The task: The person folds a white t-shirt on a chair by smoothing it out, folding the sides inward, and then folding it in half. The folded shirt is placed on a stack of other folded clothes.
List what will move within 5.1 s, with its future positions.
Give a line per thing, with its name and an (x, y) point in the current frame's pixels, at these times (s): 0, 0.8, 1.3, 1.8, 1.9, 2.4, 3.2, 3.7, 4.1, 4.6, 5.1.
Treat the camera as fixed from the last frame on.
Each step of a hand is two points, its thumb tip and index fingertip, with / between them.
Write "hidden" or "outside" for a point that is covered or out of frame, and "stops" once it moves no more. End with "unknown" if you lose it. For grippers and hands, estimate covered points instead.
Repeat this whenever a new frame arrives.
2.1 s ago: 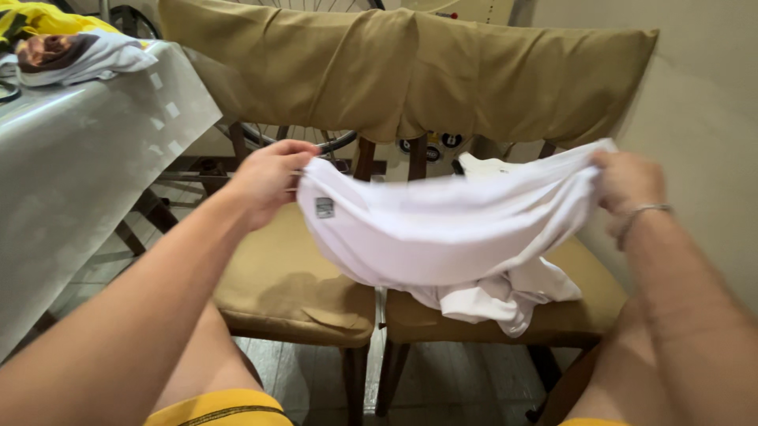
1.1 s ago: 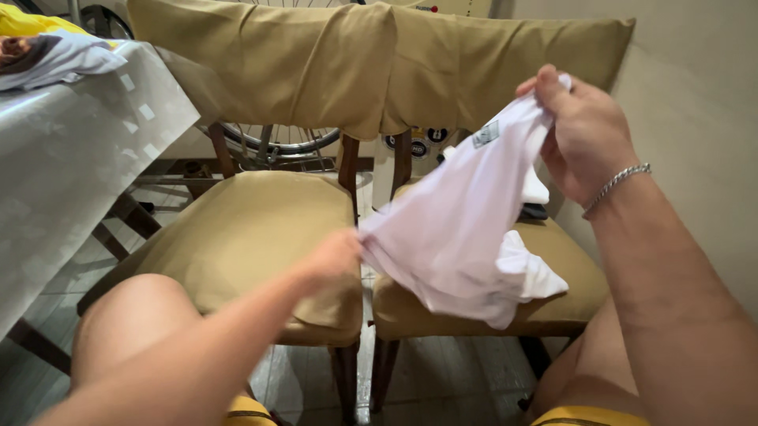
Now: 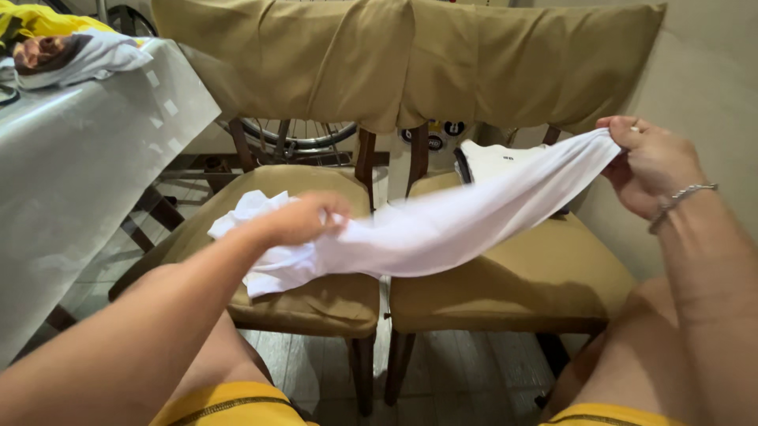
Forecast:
white t-shirt: (415, 233) (415, 211) (433, 211) (399, 232) (405, 230) (414, 206) (418, 244) (388, 224) (385, 233) (371, 241) (384, 243)
left hand: (346, 223)/(349, 214) (302, 167)/(307, 170) (299, 158)/(291, 157) (404, 171)/(406, 157) (377, 195)/(378, 168) (350, 114)/(358, 130) (472, 172)/(467, 177) (397, 89)/(395, 104) (356, 166)/(328, 119) (437, 166)/(438, 162) (416, 182)/(422, 185)
right hand: (614, 118)/(596, 124) (626, 174)/(612, 159) (677, 130)/(666, 129) (424, 189)/(422, 190) (447, 169)/(446, 178) (493, 155)/(491, 174) (456, 135)/(460, 130) (434, 243)/(429, 231) (474, 198)/(464, 200) (439, 193)/(425, 171) (426, 188)/(422, 182)

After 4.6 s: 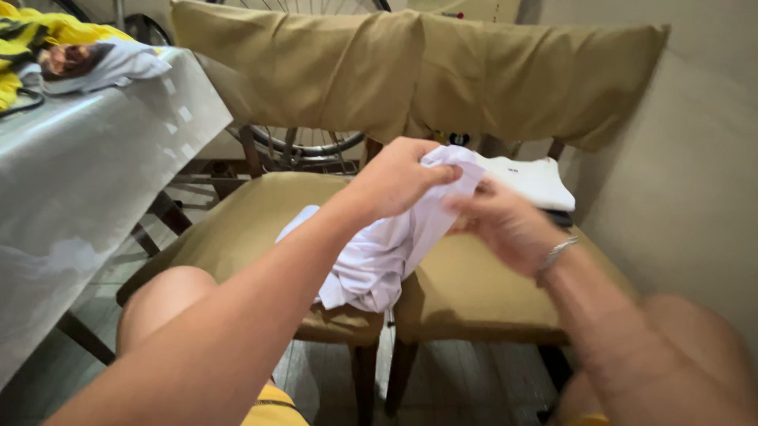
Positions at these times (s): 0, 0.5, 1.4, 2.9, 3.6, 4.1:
white t-shirt: (385, 243) (396, 246) (432, 189) (451, 256) (435, 94) (413, 227)
left hand: (451, 172)/(451, 169) (429, 187)/(434, 191) (307, 133)/(314, 134) (252, 198)/(260, 183) (237, 52)/(245, 35) (248, 246)/(256, 241)
right hand: (452, 199)/(438, 177) (438, 194)/(434, 188) (481, 123)/(481, 115) (563, 228)/(556, 218) (599, 46)/(590, 23) (558, 267)/(539, 269)

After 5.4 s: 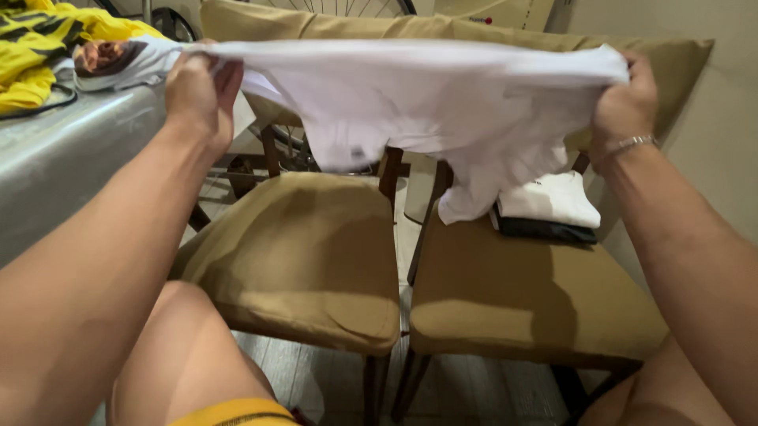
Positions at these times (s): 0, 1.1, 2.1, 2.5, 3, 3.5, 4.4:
white t-shirt: (426, 104) (414, 222) (419, 238) (398, 252) (416, 246) (418, 246) (414, 251)
left hand: (207, 59)/(213, 50) (277, 228)/(286, 224) (227, 179)/(240, 187) (256, 220)/(254, 212) (258, 231)/(251, 225) (252, 231)/(261, 227) (280, 218)/(280, 214)
right hand: (611, 72)/(601, 48) (564, 218)/(532, 237) (591, 255)/(584, 252) (429, 246)/(433, 236) (261, 232)/(278, 251) (250, 215)/(263, 231) (572, 268)/(586, 281)

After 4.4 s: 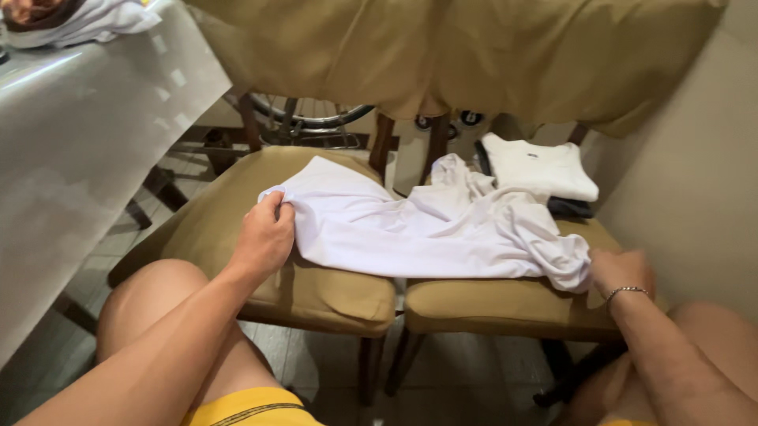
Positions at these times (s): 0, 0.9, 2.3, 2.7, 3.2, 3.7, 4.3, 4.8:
white t-shirt: (426, 233) (468, 233) (449, 232) (472, 195) (454, 173) (445, 150) (432, 217) (422, 224)
left hand: (288, 200)/(287, 195) (250, 151)/(266, 158) (284, 180)/(279, 179) (267, 108)/(262, 127) (280, 97)/(299, 105) (209, 121)/(227, 112) (246, 184)/(271, 192) (270, 236)/(264, 240)
right hand: (587, 249)/(600, 262) (699, 228)/(682, 224) (582, 232)/(582, 227) (647, 179)/(631, 185) (618, 130)/(602, 136) (658, 154)/(650, 147) (623, 187)/(593, 195) (559, 251)/(568, 262)

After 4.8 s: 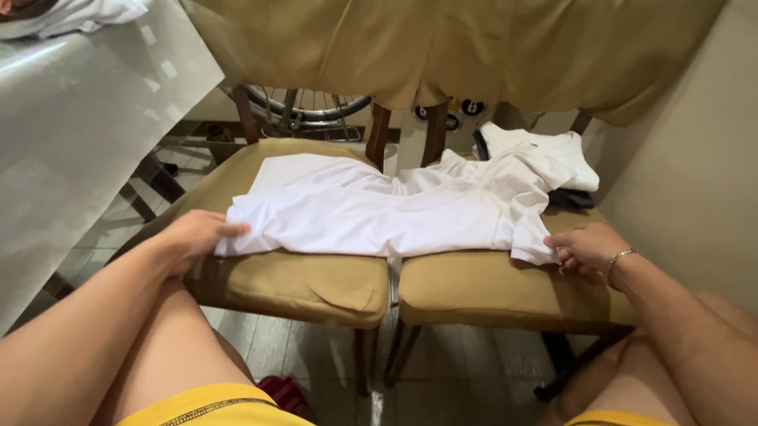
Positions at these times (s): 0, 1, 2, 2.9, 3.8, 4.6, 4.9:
white t-shirt: (403, 213) (414, 199) (438, 155) (423, 206) (456, 123) (424, 212) (408, 217)
left hand: (245, 228)/(241, 232) (161, 130)/(162, 130) (144, 75)/(157, 70) (198, 151)/(193, 138) (211, 104)/(223, 96) (230, 236)/(229, 211) (215, 229)/(220, 221)
right hand: (544, 239)/(554, 251) (655, 153)/(648, 151) outside (690, 195)/(685, 195) (718, 125)/(685, 127) (563, 268)/(553, 263) (559, 276)/(553, 275)

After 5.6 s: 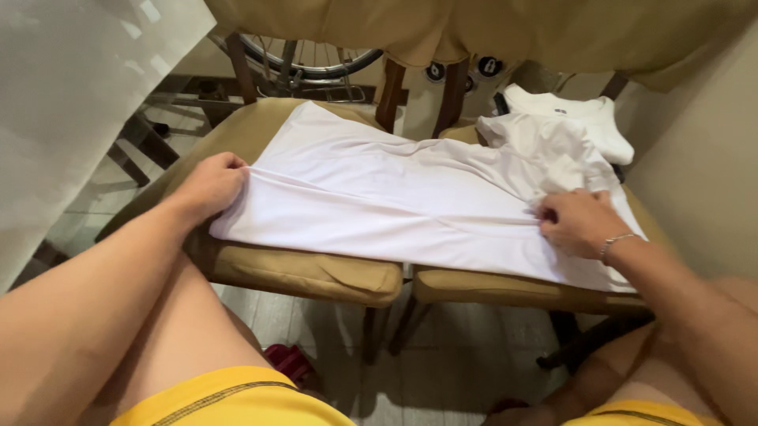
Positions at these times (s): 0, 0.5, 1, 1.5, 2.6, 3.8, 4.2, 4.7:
white t-shirt: (426, 201) (438, 204) (448, 201) (424, 171) (382, 185) (425, 184) (431, 199) (436, 200)
left hand: (242, 170)/(246, 172) (234, 155)/(233, 148) (273, 194)/(268, 177) (242, 219)/(230, 214) (233, 212)/(238, 206) (259, 194)/(268, 183) (292, 200)/(277, 174) (289, 195)/(269, 166)
right hand: (545, 228)/(541, 224) (542, 224)/(541, 217) (455, 218)/(461, 207) (276, 168)/(287, 163) (253, 137)/(246, 125) (322, 172)/(317, 163) (511, 219)/(506, 212) (540, 226)/(543, 224)

